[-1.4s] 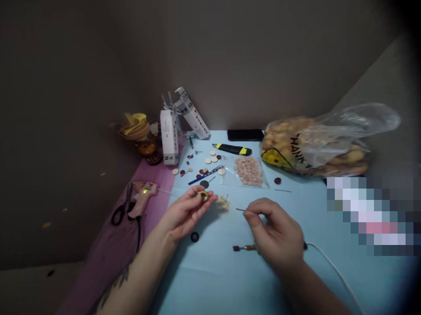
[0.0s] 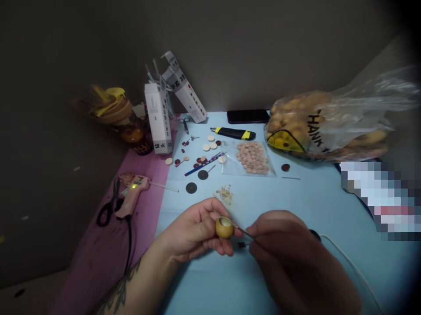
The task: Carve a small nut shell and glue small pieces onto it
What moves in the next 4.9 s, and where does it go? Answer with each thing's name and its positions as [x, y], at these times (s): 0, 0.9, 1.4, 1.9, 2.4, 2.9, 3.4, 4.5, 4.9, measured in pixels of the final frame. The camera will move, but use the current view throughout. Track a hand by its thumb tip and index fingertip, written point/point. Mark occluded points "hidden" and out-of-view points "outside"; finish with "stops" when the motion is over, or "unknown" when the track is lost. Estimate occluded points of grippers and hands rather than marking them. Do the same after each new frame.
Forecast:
small hollow tan nut shell: [224, 227] [228, 228] [226, 225] [226, 225] [227, 227] [228, 225] [223, 212] [226, 221] [224, 223]
thin metal carving pick: [245, 233] [235, 225] [237, 222] [234, 225] [238, 225] [234, 226] [238, 221] [242, 220] [242, 223]
left hand: [213, 219]/[226, 219] [219, 219]/[231, 219] [218, 217]/[229, 219] [219, 217]/[226, 218] [221, 223]/[227, 219] [222, 219]/[229, 217] [223, 213]/[229, 201] [215, 204]/[232, 228] [211, 199]/[236, 230]
right hand: [258, 238]/[251, 248] [251, 225]/[245, 238] [248, 221]/[244, 234] [250, 224]/[244, 238] [248, 228]/[243, 241] [244, 225]/[240, 237] [240, 222]/[238, 234] [253, 221]/[260, 236] [254, 223]/[260, 237]

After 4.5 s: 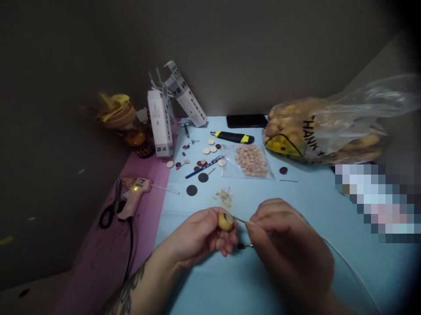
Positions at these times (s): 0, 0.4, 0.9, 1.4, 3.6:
small hollow tan nut shell: [226, 221] [224, 223] [222, 224] [225, 211] [179, 186]
thin metal carving pick: [241, 220] [244, 222] [251, 228] [259, 217] [293, 188]
smiley plastic bag of gourds: [320, 131] [320, 131] [320, 131] [320, 131] [336, 127]
left hand: [216, 205]/[232, 228] [212, 200]/[236, 230] [214, 202]/[235, 230] [227, 217]/[224, 203] [177, 186]/[175, 178]
right hand: [252, 221]/[257, 235] [252, 223]/[258, 235] [260, 231]/[264, 241] [268, 226]/[275, 232] [250, 109]/[251, 102]

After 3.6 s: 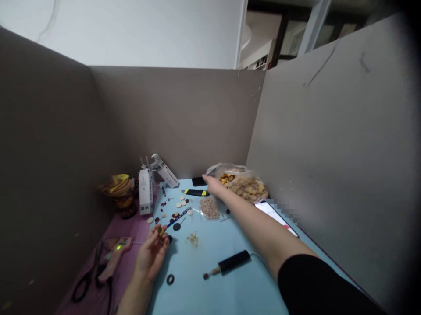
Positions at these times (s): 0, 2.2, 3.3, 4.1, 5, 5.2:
small hollow tan nut shell: [162, 232] hidden hidden hidden [180, 238] [184, 244]
small yellow gourd with stem: hidden [176, 228] [180, 230] [253, 170] hidden hidden
left hand: [160, 233]/[160, 225] [170, 230]/[176, 230] [176, 233]/[182, 243] [173, 235]/[170, 229] [184, 242]/[181, 227] [189, 249]/[186, 232]
right hand: [202, 178]/[202, 174] [187, 227]/[181, 213] [181, 227]/[182, 222] [256, 160]/[259, 157] [197, 240]/[190, 238] [192, 245]/[183, 245]

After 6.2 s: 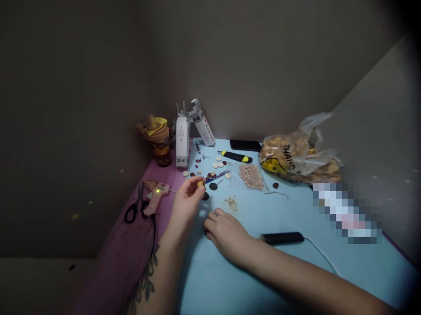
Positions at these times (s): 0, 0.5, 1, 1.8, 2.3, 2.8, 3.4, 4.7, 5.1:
small hollow tan nut shell: [201, 185] [206, 186] [221, 193] [234, 204] [238, 209] [235, 208] [237, 206] [241, 208] [237, 204]
small dark ring piece: [215, 221] [221, 210] [233, 198] [247, 204] [243, 210] [239, 209] [234, 207] [246, 211] [241, 207]
left hand: [206, 185]/[203, 178] [210, 185]/[209, 181] [222, 189]/[228, 189] [239, 204]/[239, 202] [247, 213]/[235, 205] [244, 216]/[241, 203] [236, 204]/[238, 199] [244, 214]/[240, 203] [244, 211]/[237, 200]
right hand: [207, 234]/[207, 233] [222, 216]/[216, 212] [239, 201]/[230, 196] [244, 207]/[243, 202] [241, 211]/[238, 206] [240, 212]/[234, 208] [245, 212]/[244, 202] [244, 210]/[246, 203] [244, 207]/[241, 205]

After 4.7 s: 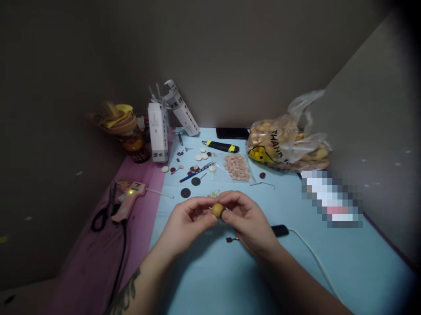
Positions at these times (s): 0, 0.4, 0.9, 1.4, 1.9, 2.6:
left hand: [220, 218]/[218, 203] [220, 214]/[214, 201] [217, 213]/[212, 201] [216, 212]/[213, 200] [216, 210]/[215, 200] [210, 204]/[216, 203]
right hand: [220, 212]/[223, 204] [222, 208]/[217, 207] [220, 210]/[214, 206] [219, 210]/[214, 204] [219, 211]/[214, 203] [217, 214]/[213, 199]

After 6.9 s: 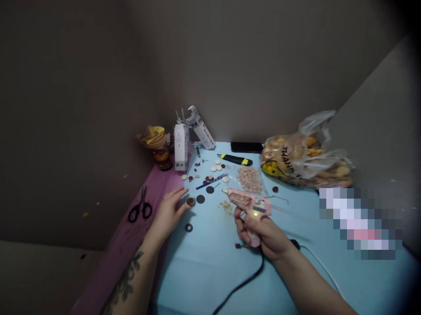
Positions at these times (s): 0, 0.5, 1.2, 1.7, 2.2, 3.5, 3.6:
small dark ring piece: [189, 227] [196, 226] [203, 215] [231, 218] [213, 205] stops
pink hot glue gun: [253, 208] [255, 211] [257, 209] [253, 208] [251, 223] stops
left hand: [187, 205]/[190, 198] [196, 218]/[200, 223] [204, 217]/[207, 215] [234, 222]/[237, 215] [213, 205]/[214, 197] [211, 206]/[207, 200] [212, 206]/[207, 200]
right hand: [244, 215]/[236, 215] [244, 218]/[237, 217] [243, 216]/[238, 216] [232, 216]/[232, 209] [235, 232]/[226, 205] [232, 231]/[221, 211] [231, 230]/[221, 211]

